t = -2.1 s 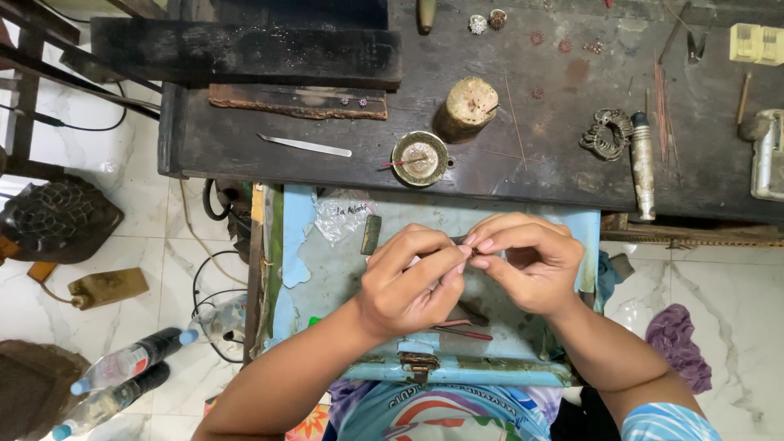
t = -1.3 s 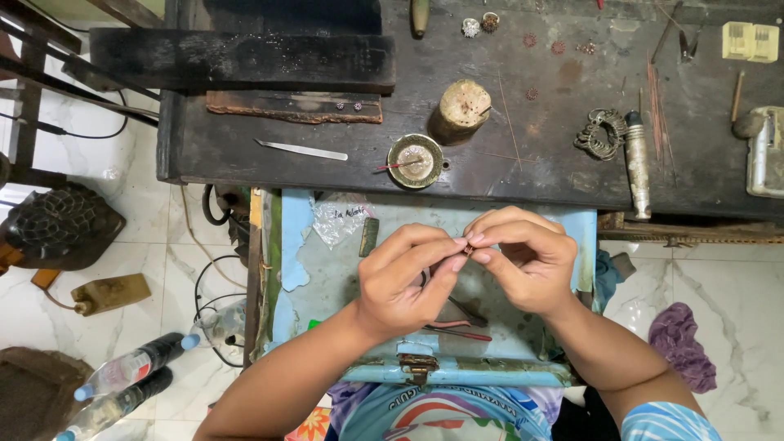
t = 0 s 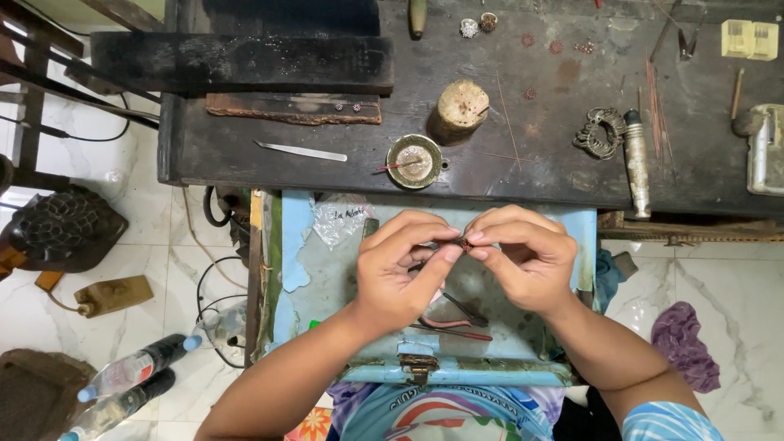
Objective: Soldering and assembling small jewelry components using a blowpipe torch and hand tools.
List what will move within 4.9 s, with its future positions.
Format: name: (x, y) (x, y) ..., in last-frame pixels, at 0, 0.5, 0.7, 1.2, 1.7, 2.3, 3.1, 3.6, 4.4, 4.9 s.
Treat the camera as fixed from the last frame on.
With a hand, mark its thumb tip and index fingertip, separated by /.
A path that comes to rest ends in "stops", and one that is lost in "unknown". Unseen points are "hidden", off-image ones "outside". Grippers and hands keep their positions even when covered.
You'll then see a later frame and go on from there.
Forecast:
left hand: (453, 246)/(457, 234) (455, 248)/(454, 239) (458, 247)/(457, 242) (460, 244)/(459, 238) (460, 245)/(460, 239) (455, 245)/(457, 245) (453, 249)/(454, 248) (452, 250)/(454, 249) (456, 254)/(459, 261) (459, 252)/(459, 247)
right hand: (472, 246)/(474, 241) (470, 246)/(472, 242) (468, 246)/(473, 244) (471, 246)/(474, 240) (474, 246)/(472, 237) (474, 246)/(471, 238) (469, 251)/(472, 243) (469, 254)/(472, 251) stops

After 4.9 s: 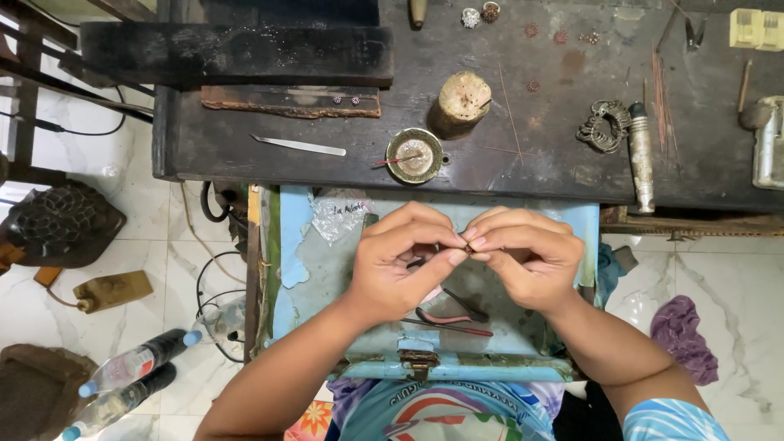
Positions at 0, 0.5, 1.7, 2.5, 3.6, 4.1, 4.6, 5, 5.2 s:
small copper filigree jewelry piece: (469, 247) (467, 246) (460, 239) (461, 242) (465, 234) (486, 223) (494, 224) (498, 232) (498, 233)
left hand: (461, 249)/(461, 244) (461, 252)/(464, 239) (447, 237)/(456, 232) (447, 239)/(460, 237) (451, 243)/(457, 229) (380, 175)/(368, 148) (386, 176)/(373, 148) stops
right hand: (470, 251)/(475, 249) (469, 249)/(473, 240) (454, 245)/(468, 229) (455, 251)/(469, 224) (464, 239)/(467, 226) (484, 229)/(484, 216) (496, 233)/(494, 213) (503, 239)/(498, 226) (504, 240)/(498, 230)

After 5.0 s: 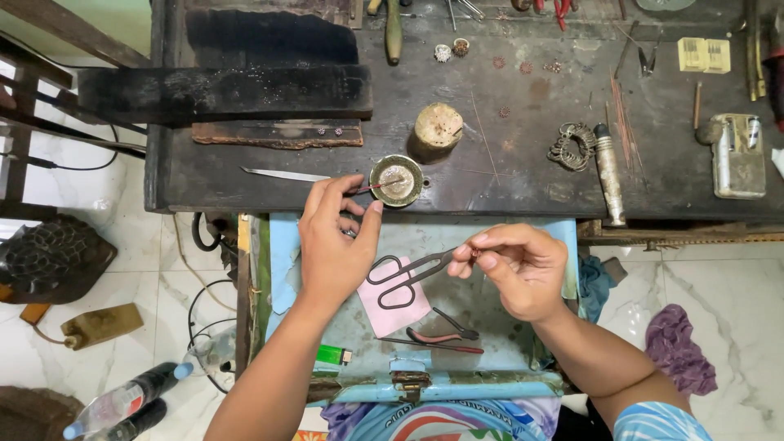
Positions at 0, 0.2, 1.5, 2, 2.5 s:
small copper filigree jewelry piece: (475, 251) (476, 252) (467, 239) (464, 226) (455, 171)
left hand: (374, 205)/(360, 178) (374, 205)/(360, 178) (369, 202)/(361, 180) (357, 193)/(359, 185) (367, 188)/(369, 184)
right hand: (481, 257)/(475, 246) (481, 259)/(476, 249) (459, 247)/(469, 234) (459, 236)/(464, 219) (458, 180)/(461, 164)

